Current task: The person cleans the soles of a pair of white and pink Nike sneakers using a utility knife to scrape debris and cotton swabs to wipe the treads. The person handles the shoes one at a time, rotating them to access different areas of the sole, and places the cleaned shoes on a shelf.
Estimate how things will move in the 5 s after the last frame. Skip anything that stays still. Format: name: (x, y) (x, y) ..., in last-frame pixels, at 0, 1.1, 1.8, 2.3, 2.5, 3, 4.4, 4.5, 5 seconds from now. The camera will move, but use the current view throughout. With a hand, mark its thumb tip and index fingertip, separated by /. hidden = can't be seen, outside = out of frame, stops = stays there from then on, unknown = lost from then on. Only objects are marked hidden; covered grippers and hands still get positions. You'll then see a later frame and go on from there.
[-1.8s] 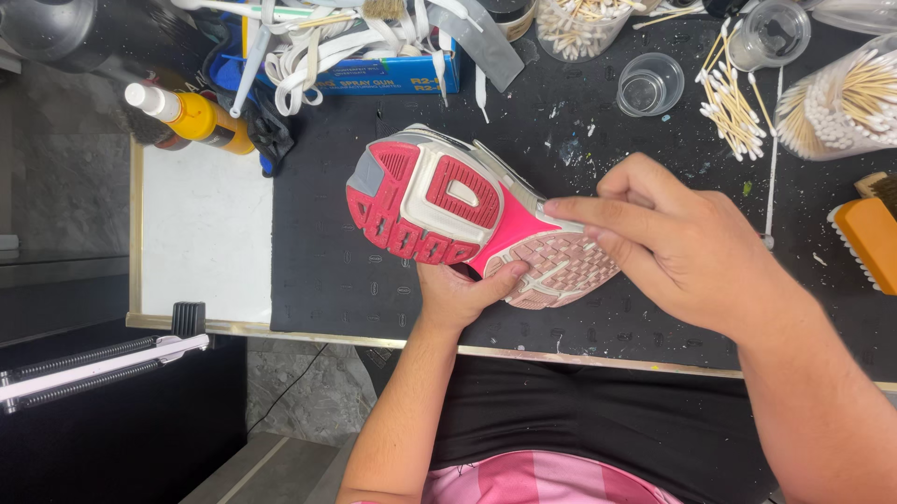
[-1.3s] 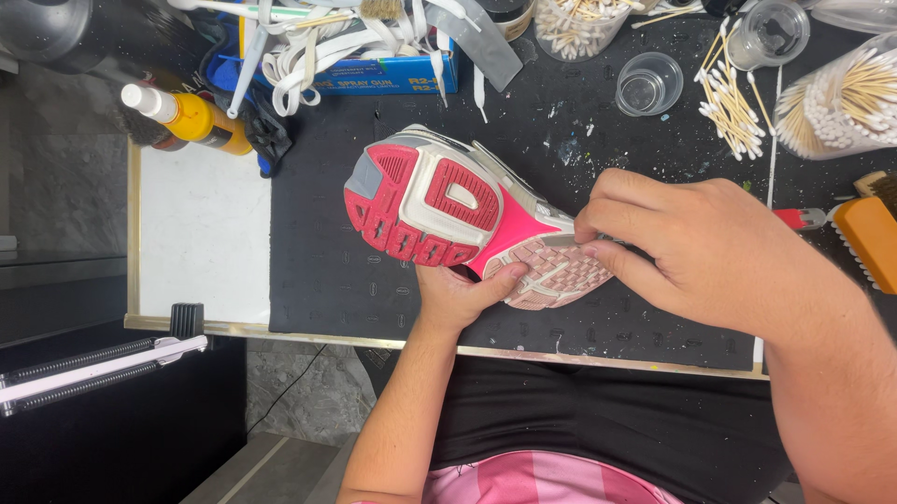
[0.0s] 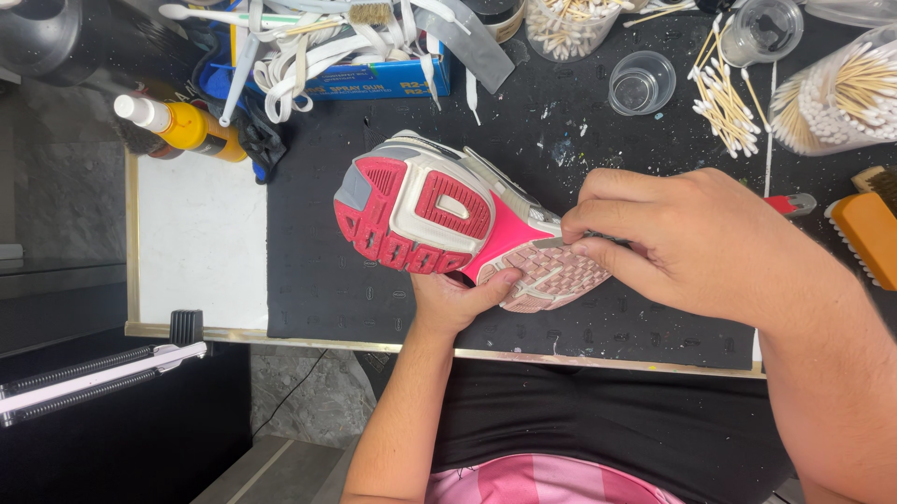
grey and red utility knife: (687, 223) (650, 236) (667, 240) (673, 230) (681, 238) (680, 234) (673, 235) stops
right hand: (584, 252)/(581, 236) (578, 262)/(535, 235) (589, 265)/(538, 233) (599, 245)/(549, 219) (608, 255)/(569, 235) (603, 257)/(593, 244) (592, 261)/(593, 244) stops

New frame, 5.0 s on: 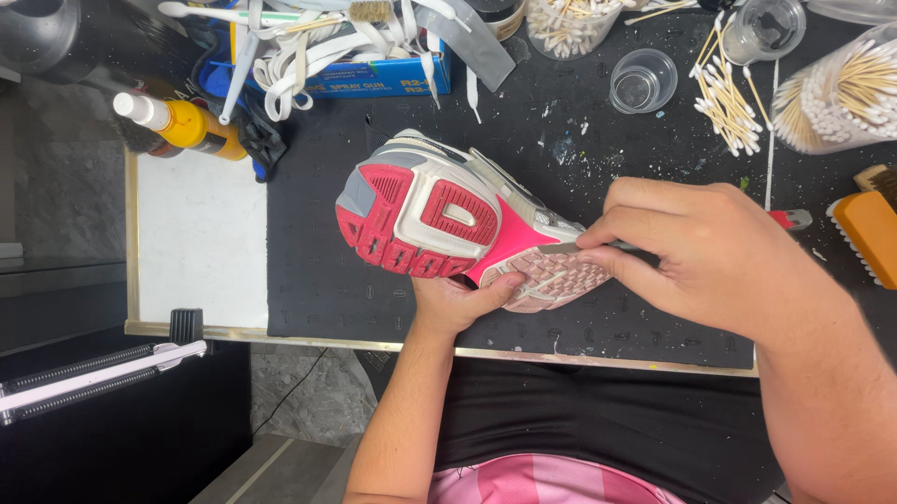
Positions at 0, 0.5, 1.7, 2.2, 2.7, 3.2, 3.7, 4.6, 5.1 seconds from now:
white and grey sneaker with pink sole: (474, 223) (472, 222) (474, 228) (476, 250) (471, 236) (496, 226) (504, 227) (482, 206) (511, 254)
grey and red utility knife: (676, 235) (661, 236) (681, 244) (639, 266) (646, 272) (769, 206) (740, 207) (776, 178) (775, 185)
left hand: (515, 280)/(487, 226) (514, 278)/(483, 222) (516, 288)/(491, 236) (433, 232)/(428, 171) (504, 257)/(461, 203) (510, 246)/(486, 218) (505, 253)/(483, 213) (470, 275)/(447, 115) (487, 294)/(514, 162)
right hand: (593, 262)/(593, 245) (580, 262)/(551, 238) (608, 258)/(573, 239) (598, 264)/(589, 239) (610, 262)/(606, 240) (753, 204)/(797, 204) (721, 208)/(769, 190) (750, 176)/(754, 152) (749, 176)/(754, 154)

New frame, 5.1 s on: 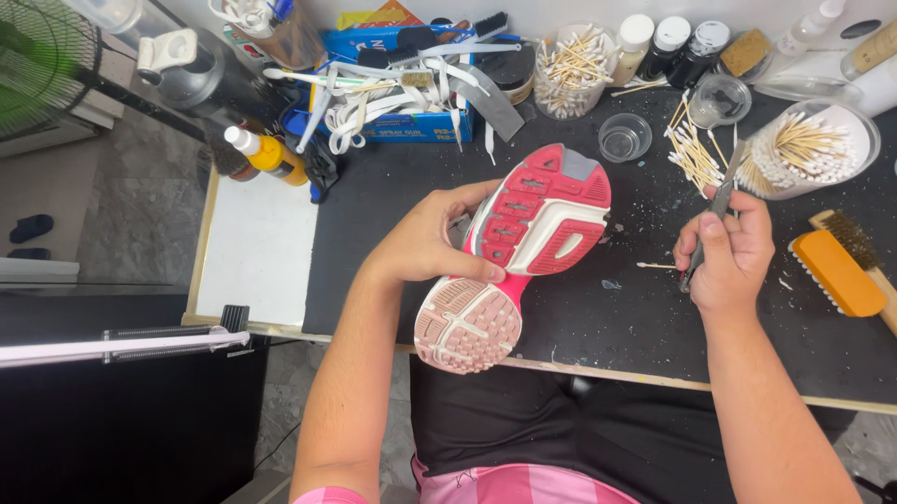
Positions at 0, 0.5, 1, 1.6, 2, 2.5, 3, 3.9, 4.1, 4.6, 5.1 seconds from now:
white and grey sneaker with pink sole: (513, 255) (533, 257) (503, 253) (513, 236) (502, 240) (489, 242) (490, 242) (484, 242) stops
grey and red utility knife: (715, 210) (716, 203) (729, 192) (724, 232) stops
wooden cotton swab: (659, 266) (659, 266) (659, 266) (662, 268) (637, 156) (627, 203) (568, 246) (556, 234) (561, 253) (564, 241) (565, 227)
left hand: (493, 282)/(517, 189) (503, 290)/(545, 190) (483, 269)/(528, 191) (523, 268)/(544, 208) (520, 263)/(544, 208) (517, 250)/(536, 205) (519, 253)/(540, 206) stops
right hand: (707, 212)/(711, 196) (707, 208)/(711, 194) (702, 215)/(714, 186) (664, 275)/(671, 260) (641, 160)/(655, 159) (633, 203)/(635, 200) (573, 256)/(577, 248) (562, 253)/(565, 241) (566, 262)/(568, 255) (570, 255)/(571, 246) (573, 232)/(572, 219)

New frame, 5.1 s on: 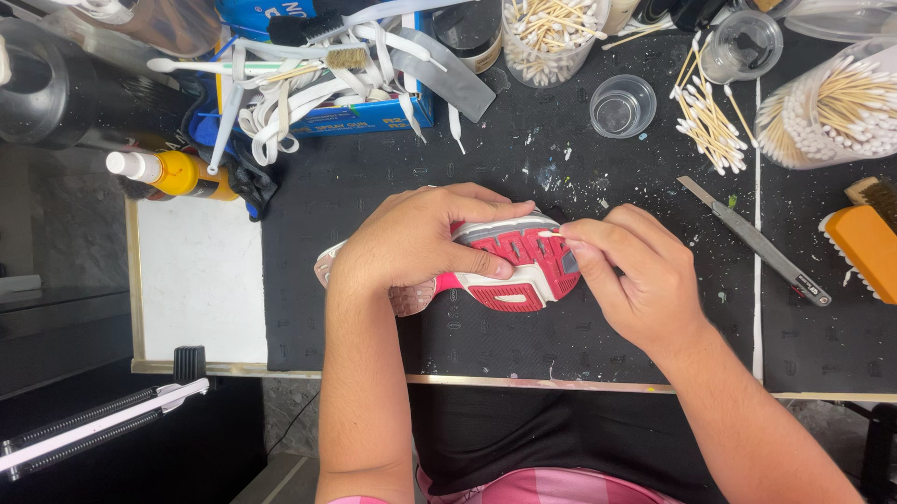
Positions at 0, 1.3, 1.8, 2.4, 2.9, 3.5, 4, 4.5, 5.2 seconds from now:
white and grey sneaker with pink sole: (462, 262) (464, 259) (468, 260) (469, 257) (477, 252) stops
wooden cotton swab: (563, 235) (600, 241) (597, 249) (581, 240) (587, 230) (577, 233) (588, 227) (625, 112) (613, 191)
left hand: (509, 280)/(530, 210) (509, 282)/(528, 209) (507, 280)/(528, 208) (505, 277)/(530, 202) (533, 271)/(537, 196) (532, 271)/(534, 193) (530, 270)/(534, 193) (525, 271)/(533, 193) (506, 281)/(525, 191)
right hand: (574, 240)/(572, 226) (595, 244)/(589, 231) (592, 252)/(583, 236) (591, 257)/(588, 243) (589, 242)/(592, 234) (582, 247)/(582, 242) (587, 240)/(588, 231) (639, 117)/(637, 120) (605, 190)/(608, 185)

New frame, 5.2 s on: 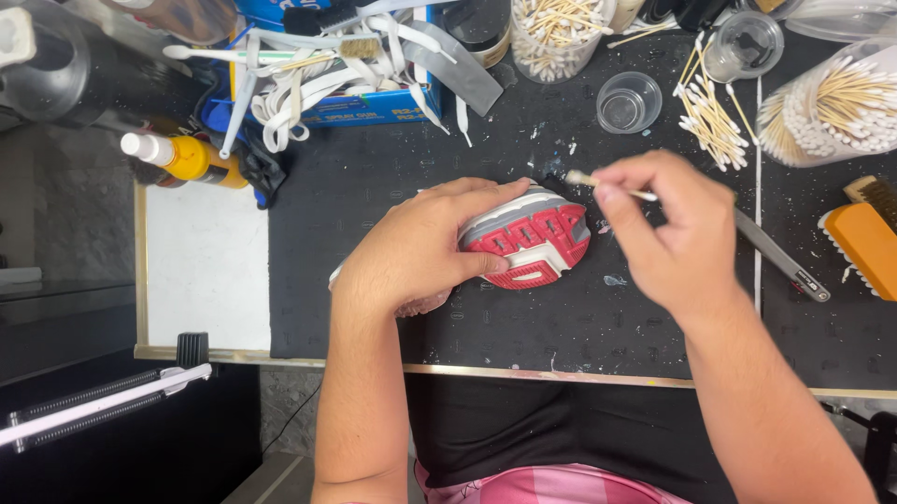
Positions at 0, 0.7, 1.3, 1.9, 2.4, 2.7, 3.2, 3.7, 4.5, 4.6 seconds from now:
white and grey sneaker with pink sole: (479, 245) (473, 241) (468, 242) (455, 246) (504, 245) (523, 239) (536, 236) (513, 266) (562, 258) (566, 255)
wooden cotton swab: (611, 186) (548, 210) (526, 224) (566, 204) (655, 219) (694, 215) (725, 237) (707, 241) (732, 174) (732, 174)
left hand: (506, 272)/(526, 185) (464, 262)/(449, 204) (461, 256)/(447, 206) (381, 243)/(372, 217) (302, 246)/(388, 222) (272, 259)/(391, 210) (308, 238)/(394, 202) (390, 220)/(394, 191) (461, 152)/(476, 148) (470, 139)/(486, 135)
right hand: (604, 185)/(607, 181) (555, 215)/(557, 200) (539, 227)/(538, 214) (563, 207)/(563, 197) (660, 221)/(656, 214) (703, 221)/(689, 226) (740, 234)/(716, 247) (713, 242)/(692, 264) (633, 366)/(661, 276) (627, 361)/(669, 286)

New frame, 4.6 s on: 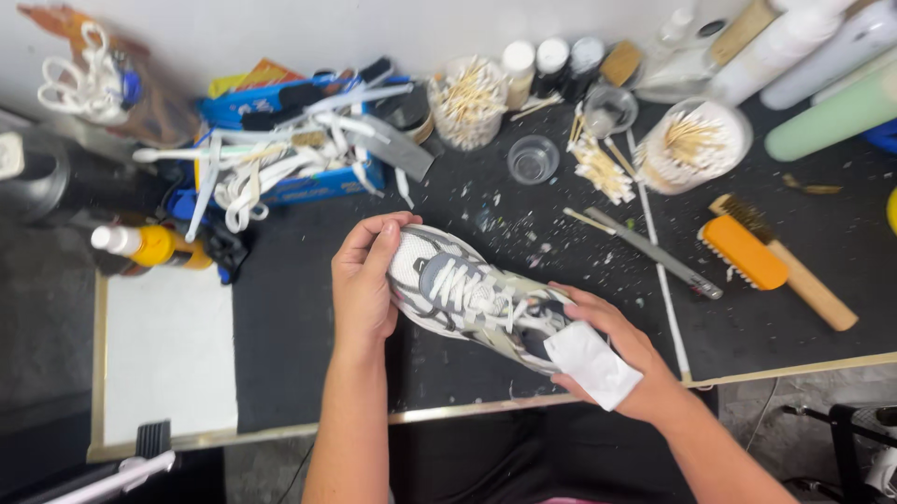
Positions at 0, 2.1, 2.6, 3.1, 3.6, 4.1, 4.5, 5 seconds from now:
white and beige sneaker with pink swoosh: hidden hidden hidden outside (591, 195) (481, 288) (491, 283) (490, 307)
left hand: (392, 222)/(406, 218) (450, 229)/(453, 226) (452, 233)/(455, 229) (450, 232)/(453, 227) (436, 294)/(437, 283) (418, 351)/(396, 332) (419, 333)/(376, 286) (498, 330)/(481, 286)

